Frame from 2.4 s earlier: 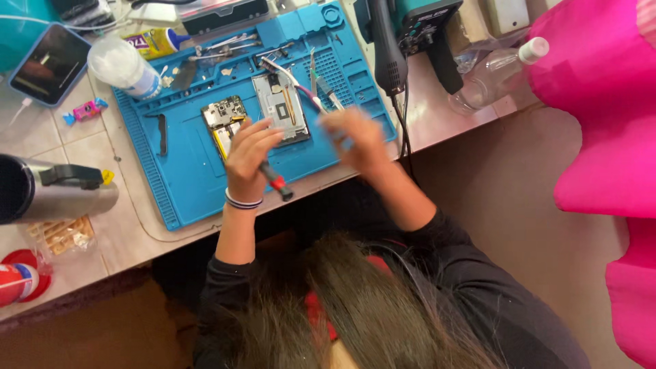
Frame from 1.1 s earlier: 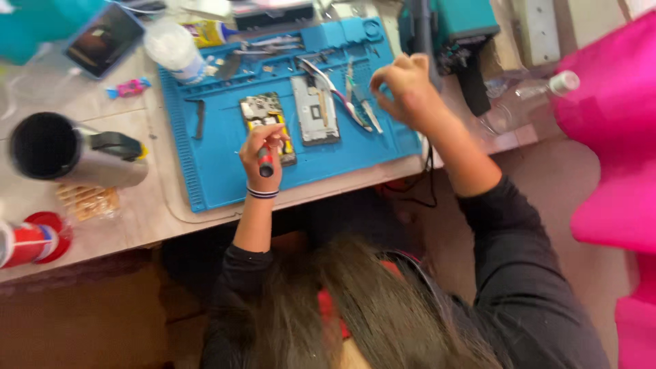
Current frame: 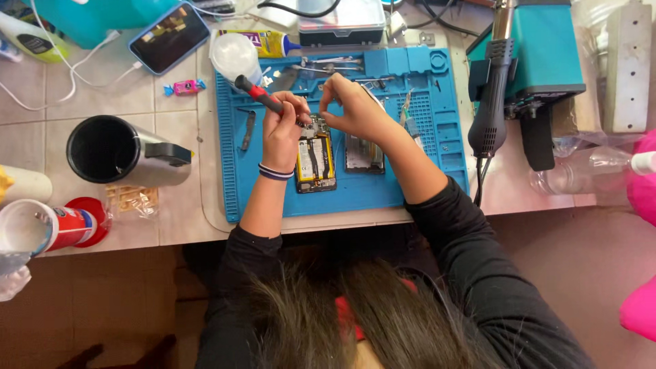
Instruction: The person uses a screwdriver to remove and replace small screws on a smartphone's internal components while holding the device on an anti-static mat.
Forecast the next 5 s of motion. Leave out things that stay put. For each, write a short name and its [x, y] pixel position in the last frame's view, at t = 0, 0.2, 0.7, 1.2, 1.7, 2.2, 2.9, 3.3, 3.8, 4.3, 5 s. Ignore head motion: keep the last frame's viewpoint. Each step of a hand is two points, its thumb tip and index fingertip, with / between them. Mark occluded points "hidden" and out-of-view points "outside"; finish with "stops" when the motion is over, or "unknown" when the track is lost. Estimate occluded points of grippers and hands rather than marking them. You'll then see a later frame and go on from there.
red and black precision screwdriver: [271, 101] [271, 103] [273, 105] [271, 105] [271, 105] [299, 103] [360, 76] [336, 89] [333, 89] [340, 86] [345, 82]
left hand: [288, 100]/[298, 101] [289, 102]/[293, 108] [294, 105]/[295, 111] [292, 105]/[294, 110] [293, 105]/[294, 111] [311, 110]/[310, 108] [292, 117]/[293, 97] [303, 120]/[306, 120] [303, 120]/[307, 118] [306, 120]/[310, 118] [312, 116]/[307, 118]
right hand: [323, 116]/[324, 102] [323, 115]/[328, 100] [316, 116]/[328, 100] [315, 117]/[330, 98] [317, 117]/[329, 101] [293, 126]/[286, 94] [356, 76]/[356, 73] [331, 92]/[332, 87] [327, 93]/[329, 87] [334, 88]/[337, 84] [339, 86]/[339, 80]

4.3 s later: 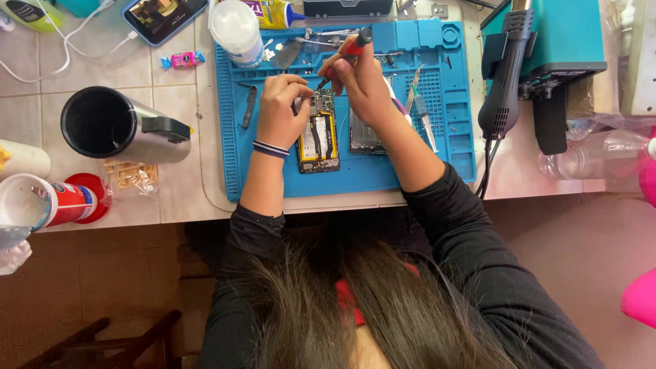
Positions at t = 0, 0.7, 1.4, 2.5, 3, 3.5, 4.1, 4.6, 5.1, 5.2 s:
red and black precision screwdriver: [343, 59] [348, 56] [333, 59] [336, 62] [331, 68] [331, 72] [328, 76] [326, 80] stops
left hand: [307, 98]/[311, 95] [314, 93]/[309, 95] [300, 78]/[299, 88] [307, 79]/[309, 77] [304, 81]/[313, 77] [307, 86]/[312, 84] [308, 87]/[309, 88] [308, 88]/[309, 88] [310, 93]/[311, 98] [305, 92]/[309, 98]
right hand: [337, 61]/[340, 58] [342, 59]/[342, 53] [319, 79]/[322, 72] [319, 73]/[319, 79] [316, 79]/[320, 86] [314, 84]/[318, 90] [313, 89]/[317, 93] [309, 94]/[314, 96] stops

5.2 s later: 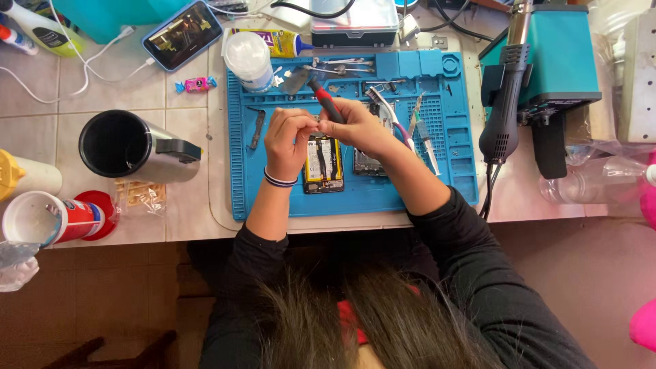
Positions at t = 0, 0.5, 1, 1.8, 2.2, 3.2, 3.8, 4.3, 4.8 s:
red and black precision screwdriver: [332, 111] [375, 108] [374, 110] [374, 107] [374, 108] [383, 86] [362, 87] stops
left hand: [313, 119]/[316, 125] [306, 117]/[310, 124] [308, 118]/[309, 125] [308, 117]/[311, 125] [311, 117]/[313, 120] [317, 128]/[318, 116] [318, 129]/[319, 115] [319, 131]/[320, 117] [321, 132]/[312, 99]
right hand: [316, 125]/[323, 125] [374, 111]/[370, 101] [377, 114]/[368, 105] [371, 112]/[364, 103] [372, 112]/[366, 103] [375, 85]/[372, 84] [350, 86]/[352, 86] stops

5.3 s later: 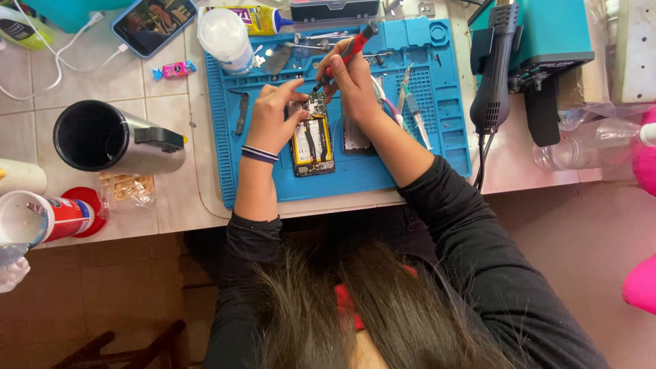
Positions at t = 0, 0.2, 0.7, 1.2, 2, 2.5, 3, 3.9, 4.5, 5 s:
red and black precision screwdriver: [343, 59] [343, 59] [341, 58] [339, 59] [318, 67] [307, 72] [304, 68] [302, 73] [302, 73] [303, 66]
left hand: [306, 113]/[303, 80] [306, 111]/[297, 76] [308, 112]/[280, 66] [309, 111]/[284, 70] [305, 105]/[275, 58] [314, 48]/[315, 41] [312, 51]/[304, 41] [325, 68]/[323, 54] [313, 61]/[310, 48] [309, 72]/[313, 46]
right hand: [332, 57]/[332, 59] [331, 58]/[330, 62] [327, 60]/[328, 64] [325, 61]/[326, 64] [304, 78]/[305, 77] [298, 83]/[313, 82] [292, 76]/[298, 66] [301, 79]/[304, 80] [304, 75]/[296, 50] [302, 76]/[301, 29]

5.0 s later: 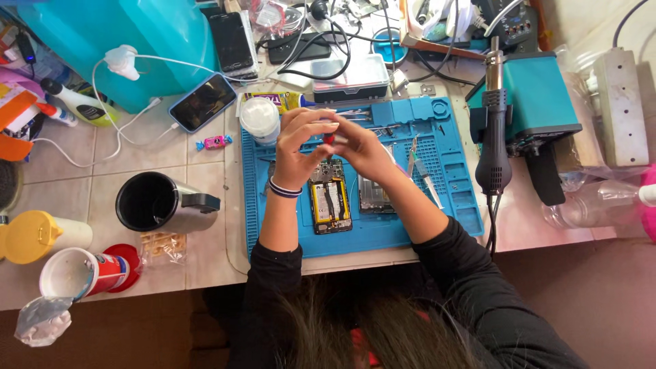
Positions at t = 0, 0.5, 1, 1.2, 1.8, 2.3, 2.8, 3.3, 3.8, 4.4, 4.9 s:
left hand: [336, 150]/[338, 128] [328, 130]/[334, 128] [337, 135]/[333, 132] [339, 132]/[333, 127] [343, 130]/[339, 129] [333, 129]/[332, 129] [335, 128]/[331, 129] [342, 131]/[339, 129] [343, 136]/[337, 131] [340, 137]/[335, 133] [345, 140]/[339, 136]
right hand: [327, 148]/[327, 113] [319, 158]/[328, 140] [321, 148]/[316, 140] [322, 156]/[334, 140] [322, 149]/[337, 138] [325, 155]/[326, 142] [332, 148]/[324, 129] [323, 151]/[331, 145] [324, 153]/[327, 144] [324, 151]/[326, 150] [324, 157]/[332, 138]

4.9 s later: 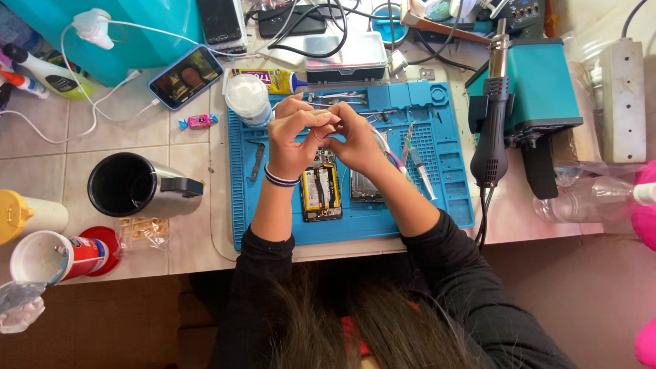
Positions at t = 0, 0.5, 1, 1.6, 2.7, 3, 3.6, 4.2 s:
red and black precision screwdriver: [326, 133] [322, 133] [330, 122] [394, 122] [520, 199] [536, 201] [541, 200] [542, 198]
left hand: [337, 124]/[331, 119] [328, 120]/[324, 116] [317, 124]/[291, 84] [309, 160]/[314, 144] [314, 161]/[317, 145] [432, 179]/[424, 184] [454, 166]/[446, 176] [469, 164]/[462, 171]
right hand: [315, 141]/[324, 121] [313, 136]/[311, 121] [327, 129]/[323, 119] [402, 113]/[404, 108] [511, 202]/[531, 200] [556, 206]/[556, 206] [555, 200]/[557, 204] [553, 196]/[556, 200]

